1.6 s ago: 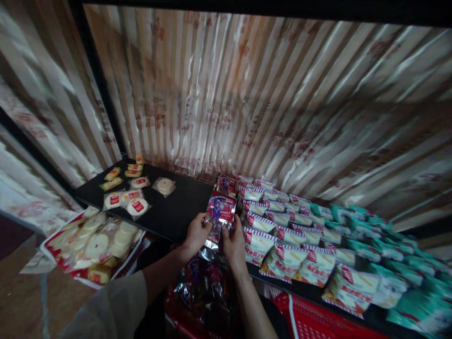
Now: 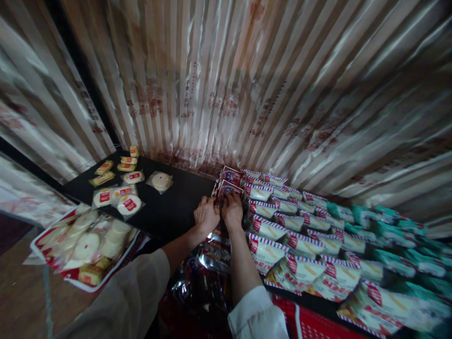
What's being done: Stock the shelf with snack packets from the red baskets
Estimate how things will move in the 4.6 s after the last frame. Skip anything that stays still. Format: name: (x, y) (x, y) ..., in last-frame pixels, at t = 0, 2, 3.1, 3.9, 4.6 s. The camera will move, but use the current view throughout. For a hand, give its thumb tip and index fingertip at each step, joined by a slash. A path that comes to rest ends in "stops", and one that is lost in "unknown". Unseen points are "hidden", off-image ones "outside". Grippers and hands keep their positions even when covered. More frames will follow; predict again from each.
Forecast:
red foil snack packet: hidden (188, 296) (222, 228) (222, 217) (223, 214)
left hand: (215, 207)/(216, 201) (187, 290)/(184, 288) (213, 238)/(214, 220) (214, 237)/(218, 221) (216, 235)/(219, 218)
right hand: (227, 200)/(226, 193) (196, 302)/(198, 306) (226, 241)/(227, 225) (222, 214)/(226, 205) (223, 209)/(228, 202)

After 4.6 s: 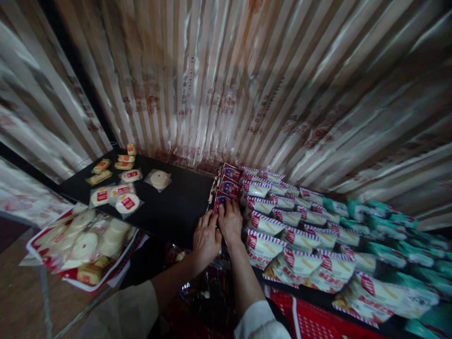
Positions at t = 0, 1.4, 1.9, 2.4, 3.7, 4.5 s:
red foil snack packet: hidden (190, 273) (191, 279) (190, 283) (207, 254) (229, 180)
left hand: (216, 231)/(217, 215) (192, 270)/(191, 265) (187, 267)/(186, 268) (177, 286)/(177, 283) (203, 243)/(208, 236) (225, 197)/(223, 186)

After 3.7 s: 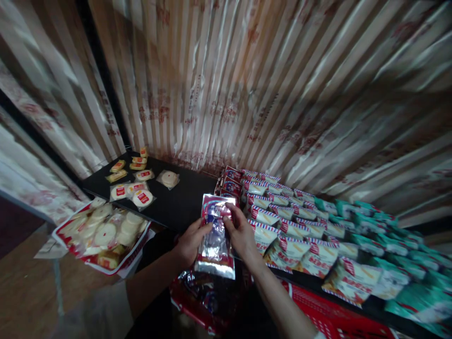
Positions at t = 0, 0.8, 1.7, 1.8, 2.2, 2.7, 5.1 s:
red foil snack packet: (216, 235) (232, 180) (231, 176) (231, 176) (230, 174) (230, 172) (230, 183)
left hand: (214, 224)/(217, 221) (229, 194)/(227, 185) (228, 192)/(229, 185) (228, 192)/(229, 185) (228, 190)/(231, 186) (227, 187)/(229, 184) (193, 272)/(194, 273)
right hand: (226, 216)/(226, 204) (227, 185)/(227, 183) (229, 181)/(226, 179) (230, 181)/(227, 179) (229, 178)/(227, 178) (230, 176)/(227, 177) unknown

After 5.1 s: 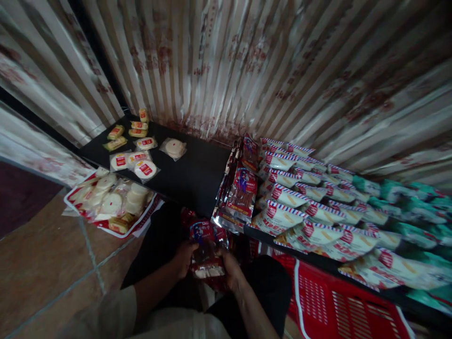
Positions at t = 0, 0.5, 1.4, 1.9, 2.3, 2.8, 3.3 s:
red foil snack packet: (205, 248) (194, 252) (252, 161) (252, 159) (252, 154) (250, 152) (250, 151)
left hand: (201, 244)/(202, 244) (190, 252)/(190, 245) (246, 175)/(248, 175) (245, 171)/(247, 168) (238, 166)/(241, 164) stops

